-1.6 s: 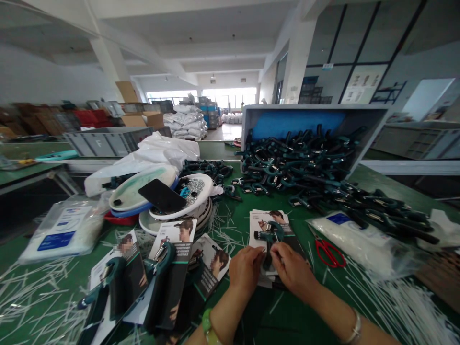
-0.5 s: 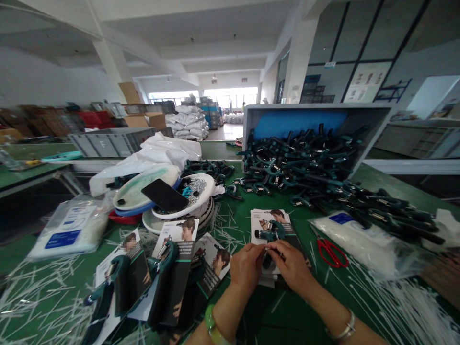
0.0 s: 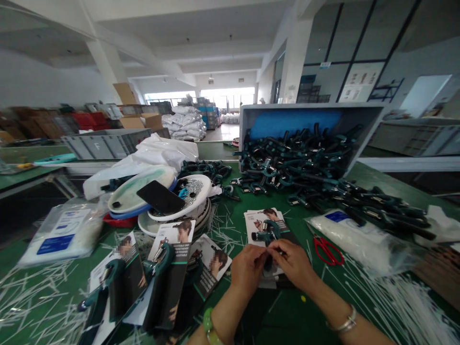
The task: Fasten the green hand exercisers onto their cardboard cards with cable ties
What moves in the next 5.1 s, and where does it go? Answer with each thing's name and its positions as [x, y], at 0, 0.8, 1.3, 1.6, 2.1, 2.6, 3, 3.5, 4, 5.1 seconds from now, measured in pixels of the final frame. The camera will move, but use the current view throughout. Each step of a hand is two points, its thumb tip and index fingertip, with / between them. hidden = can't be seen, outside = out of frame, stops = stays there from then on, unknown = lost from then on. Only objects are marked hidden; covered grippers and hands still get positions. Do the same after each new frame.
printed cardboard card: [270, 240] [271, 237] [272, 241] [274, 240] [274, 242] [277, 246] stops
red-handled scissors: [326, 248] [326, 248] [326, 248] [326, 248] [326, 248] [323, 247] [322, 245] [310, 269] [317, 266] [301, 255]
left hand: [264, 254]/[270, 251] [264, 260]/[263, 254] [254, 252]/[253, 248] [260, 247]/[254, 244] [265, 251]/[258, 252] [263, 253]/[257, 251] [276, 250]/[273, 251] [271, 247]/[272, 252] stops
right hand: [271, 250]/[269, 255] [264, 252]/[260, 253] [271, 263]/[265, 269] [269, 257]/[268, 265] [276, 263]/[278, 270] [310, 242]/[308, 241] [324, 254]/[318, 242] [323, 269]/[302, 255] [316, 270]/[306, 264] [304, 265]/[295, 243]

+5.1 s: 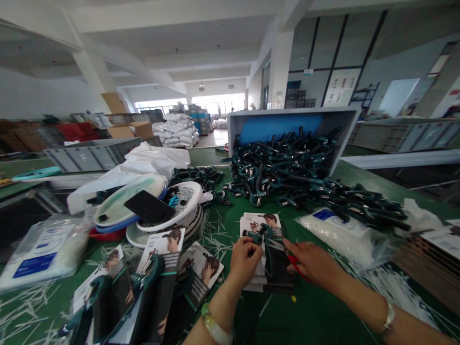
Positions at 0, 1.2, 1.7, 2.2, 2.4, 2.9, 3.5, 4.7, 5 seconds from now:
green hand exerciser: [263, 241] [261, 237] [261, 238] [259, 240] [259, 238] [256, 238] [257, 238] [145, 262] [145, 262]
printed cardboard card: [267, 247] [267, 247] [267, 247] [267, 247] [265, 245] [262, 244] [263, 246] [151, 261] [151, 261]
red-handled scissors: [289, 254] [279, 237] [275, 239] [286, 260] [285, 257] [272, 249] [276, 258] [303, 228] [303, 228]
bunch of white cable ties: [381, 289] [381, 289] [381, 289] [381, 289] [381, 289] [381, 289] [381, 289] [381, 289] [392, 296]
left hand: [259, 248]/[260, 254] [260, 247]/[260, 253] [261, 248]/[261, 253] [249, 249]/[244, 250] [252, 252]/[245, 255] [253, 254]/[246, 255] [250, 251]/[245, 254] [230, 264]/[223, 247] [258, 253]/[237, 233]
right hand: [292, 263]/[283, 243] [288, 241]/[272, 234] [283, 245]/[270, 234] [288, 278]/[287, 266] [284, 277]/[282, 265] [274, 269]/[273, 256] [280, 277]/[277, 267] [337, 245]/[342, 249] [379, 286]/[404, 299]

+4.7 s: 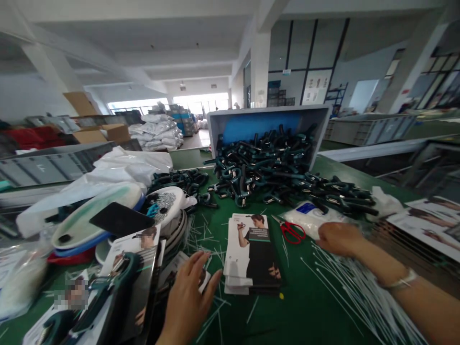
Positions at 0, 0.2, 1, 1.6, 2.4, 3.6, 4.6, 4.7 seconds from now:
printed cardboard card: [252, 249] [255, 250] [249, 250] [251, 249] [256, 270] [255, 256] hidden hidden
bunch of white cable ties: [351, 286] [361, 290] [303, 239] [308, 250] stops
left hand: [214, 273]/[207, 255] [245, 256]/[224, 237] [238, 253]/[225, 244] [238, 253]/[224, 244] [246, 272]/[242, 259] [246, 257]/[237, 243] unknown
right hand: [319, 239]/[323, 241] [357, 272]/[378, 282] [303, 245]/[298, 235] unknown

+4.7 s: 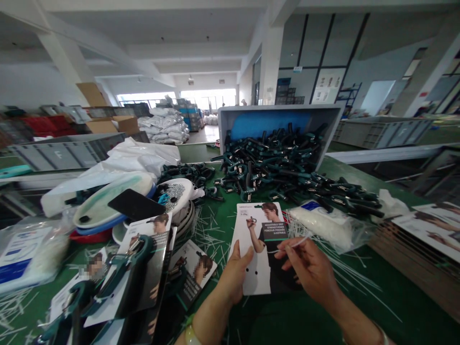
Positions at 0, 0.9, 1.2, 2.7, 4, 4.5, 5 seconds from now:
printed cardboard card: hidden [271, 255] [271, 253] [238, 256] [224, 254] [238, 256] [264, 249]
white cable tie: [293, 245] [272, 250] [273, 254] hidden [249, 255] [256, 246] [262, 239]
right hand: [289, 249]/[286, 249] [282, 258]/[270, 257] [283, 267]/[271, 263] [254, 254]/[245, 256] [253, 250]/[244, 252] [254, 245]/[244, 245] unknown

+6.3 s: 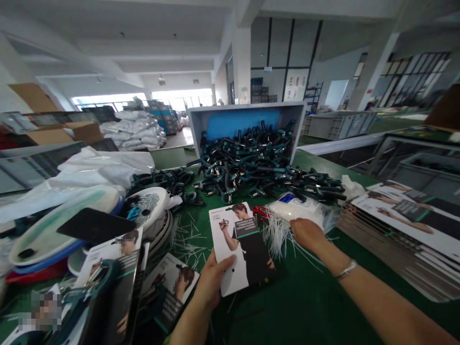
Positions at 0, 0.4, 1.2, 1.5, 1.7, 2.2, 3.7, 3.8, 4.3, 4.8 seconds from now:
printed cardboard card: [241, 246] [239, 245] [236, 249] [235, 248] [230, 244] [231, 246] [244, 237] [244, 236] [256, 239] [254, 234]
white cable tie: hidden [289, 225] [274, 220] [261, 225] [256, 232] [250, 246] hidden hidden [252, 249] [256, 243]
left hand: [235, 257]/[229, 241] [233, 257]/[228, 241] [230, 259]/[226, 244] [230, 260]/[226, 241] [229, 258]/[224, 238] [229, 257]/[228, 238] [235, 255]/[241, 251] [240, 253]/[243, 249] [245, 240]/[251, 245] [255, 238]/[258, 250]
right hand: [296, 228]/[292, 230] [297, 227]/[292, 227] [279, 224]/[279, 229] [261, 234]/[260, 239] [255, 235]/[255, 238] [247, 249]/[245, 254] [250, 274]/[249, 254] [252, 271]/[250, 250] [269, 254]/[263, 237] [273, 262]/[265, 246]

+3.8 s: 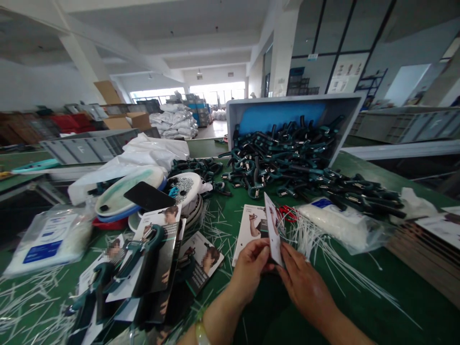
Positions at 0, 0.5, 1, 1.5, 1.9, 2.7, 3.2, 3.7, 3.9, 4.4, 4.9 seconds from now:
printed cardboard card: [273, 232] [285, 238] [285, 232] [279, 236] [274, 242] [266, 234] stops
white cable tie: hidden [282, 245] [287, 241] [268, 243] [255, 244] [239, 233] [239, 233] hidden hidden hidden hidden
green hand exerciser: hidden hidden hidden hidden hidden [254, 183] [254, 189] [258, 217] [254, 226] [257, 229] [262, 228]
left hand: [270, 246]/[271, 244] [277, 235]/[280, 242] [288, 236]/[288, 249] [273, 241]/[271, 237] [263, 241]/[260, 246] [248, 245]/[247, 231] [251, 248]/[249, 234] [252, 249]/[250, 235] [243, 242]/[240, 225] [244, 221]/[242, 213] [262, 215]/[264, 216]
right hand: [278, 267]/[277, 247] [299, 255]/[294, 238] [303, 264]/[295, 247] [298, 271]/[289, 254] [284, 269]/[277, 255] [265, 179]/[255, 178] [264, 184]/[262, 183] [265, 215]/[270, 216] [253, 235]/[257, 227] [272, 235]/[266, 231] [268, 229]/[265, 232]

